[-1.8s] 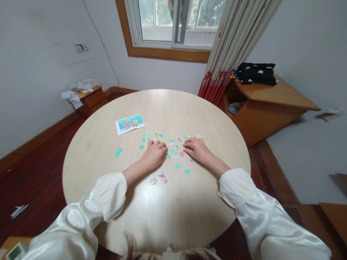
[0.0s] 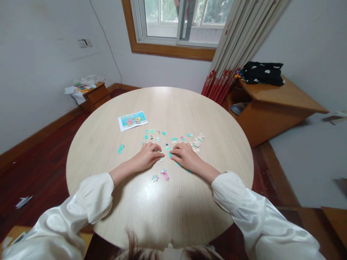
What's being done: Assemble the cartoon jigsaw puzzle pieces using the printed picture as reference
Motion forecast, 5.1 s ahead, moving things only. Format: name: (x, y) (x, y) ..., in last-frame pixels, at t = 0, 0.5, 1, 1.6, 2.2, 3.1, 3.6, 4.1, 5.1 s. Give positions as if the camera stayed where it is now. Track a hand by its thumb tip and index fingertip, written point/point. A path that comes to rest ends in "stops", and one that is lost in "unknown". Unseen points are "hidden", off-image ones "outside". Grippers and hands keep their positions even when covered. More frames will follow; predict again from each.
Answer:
white patterned puzzle piece: hidden hidden hidden hidden hidden (180, 145) (175, 128) (175, 124) (176, 128)
teal patterned puzzle piece: hidden hidden hidden hidden hidden (196, 150) (185, 126) stops
left hand: (160, 157)/(165, 157) (164, 158)/(168, 158) (166, 169)/(168, 169) (170, 185)/(174, 181) (181, 174)/(181, 173) (180, 152)/(178, 155) (172, 126)/(175, 128) (171, 122)/(175, 122) (176, 142)/(176, 140)
right hand: (170, 158)/(169, 155) (176, 158)/(173, 158) (182, 167)/(179, 166) (192, 174)/(189, 171) (199, 158)/(195, 156) (196, 153)/(195, 153) (184, 127)/(182, 126) (191, 126)/(191, 128) (201, 136)/(202, 136)

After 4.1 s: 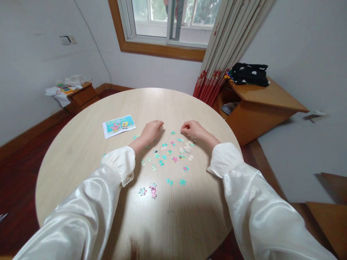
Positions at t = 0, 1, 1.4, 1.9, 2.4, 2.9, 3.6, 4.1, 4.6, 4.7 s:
yellow and black puzzle piece: hidden (191, 141) (186, 130) stops
left hand: (159, 127)/(164, 127) (166, 149)/(165, 146) (163, 146)/(165, 147) (161, 141)/(162, 144) (157, 142)/(158, 146) (161, 146)/(162, 148) stops
right hand: (181, 131)/(181, 133) (191, 141)/(192, 142) (187, 132)/(187, 134) (194, 139)/(191, 138) (194, 136)/(193, 139) (194, 135)/(199, 137) (193, 141)/(190, 141) (194, 136)/(194, 139) (191, 147)/(187, 147) (192, 146)/(188, 147)

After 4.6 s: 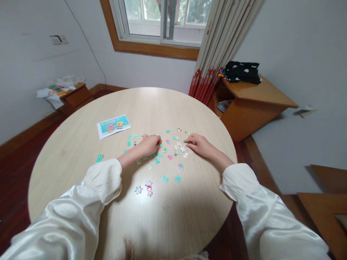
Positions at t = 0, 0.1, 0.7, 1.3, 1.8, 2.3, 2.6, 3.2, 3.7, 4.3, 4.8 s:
teal and pink puzzle piece: hidden hidden (175, 146) (171, 138) (154, 127) stops
teal puzzle piece: hidden hidden hidden hidden hidden hidden hidden hidden (186, 152) (193, 153) (194, 157)
left hand: (157, 146)/(159, 146) (158, 146)/(159, 145) (174, 148)/(173, 147) (170, 140)/(171, 142) (152, 128)/(154, 132) (144, 133)/(146, 137) (145, 144)/(146, 147) (145, 160)/(147, 164) (186, 171)/(187, 160) (184, 158)/(184, 161) (185, 158)/(182, 160)
right hand: (186, 144)/(183, 144) (188, 144)/(184, 144) (184, 148)/(183, 148) (184, 141)/(182, 142) (180, 144)/(179, 146) (166, 135)/(165, 137) (167, 135)/(168, 136) (186, 157)/(184, 157) (186, 149)/(187, 152) (195, 154)/(193, 156) (195, 155)/(200, 159)

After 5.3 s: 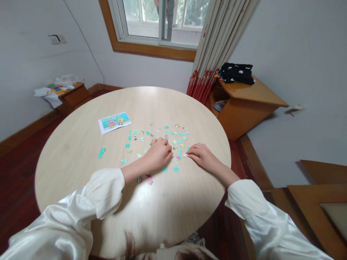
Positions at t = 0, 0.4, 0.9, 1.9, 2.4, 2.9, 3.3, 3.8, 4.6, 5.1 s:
left hand: (173, 152)/(170, 155) (178, 163)/(175, 161) (167, 160)/(165, 164) (114, 175)/(121, 170) (124, 175)/(128, 162) (136, 138)/(139, 134) (132, 141)/(135, 135) (102, 149)/(105, 142) (103, 157)/(110, 152) (128, 190)/(135, 178)
right hand: (187, 155)/(185, 155) (186, 154)/(185, 156) (184, 158)/(186, 161) (164, 166)/(159, 164) (149, 186)/(140, 174) (150, 141)/(147, 135) (152, 141)/(149, 134) (152, 143)/(150, 135) (158, 154)/(155, 144) (153, 183)/(144, 177)

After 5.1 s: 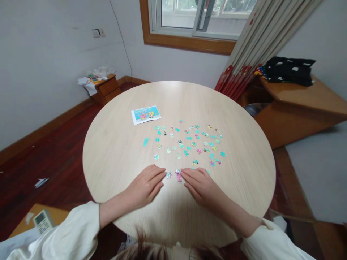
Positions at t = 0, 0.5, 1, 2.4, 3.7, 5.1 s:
pink puzzle piece: (198, 151) (198, 151) (198, 151) (198, 152) (187, 174) (182, 174)
left hand: (162, 184)/(168, 174) (165, 180)/(171, 170) (154, 148)/(162, 147) (183, 193)/(181, 195) (169, 186)/(179, 176) (167, 188)/(182, 178)
right hand: (187, 183)/(177, 175) (182, 182)/(173, 171) (188, 174)/(181, 160) (199, 153)/(196, 153) (193, 176)/(188, 173) (183, 177)/(182, 174)

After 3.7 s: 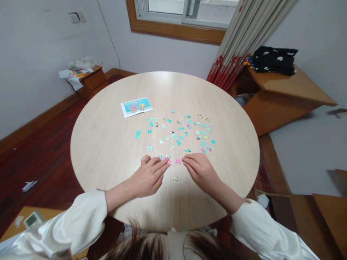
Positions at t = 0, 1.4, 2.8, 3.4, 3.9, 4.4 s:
pink puzzle piece: (178, 161) (174, 163) (170, 161) stops
left hand: (162, 174)/(172, 164) (160, 176)/(175, 166) (164, 166)/(166, 163) (163, 169)/(167, 166) (163, 173)/(170, 164) (162, 173)/(172, 163)
right hand: (185, 163)/(180, 161) (175, 165)/(174, 162) (172, 164)/(170, 165) stops

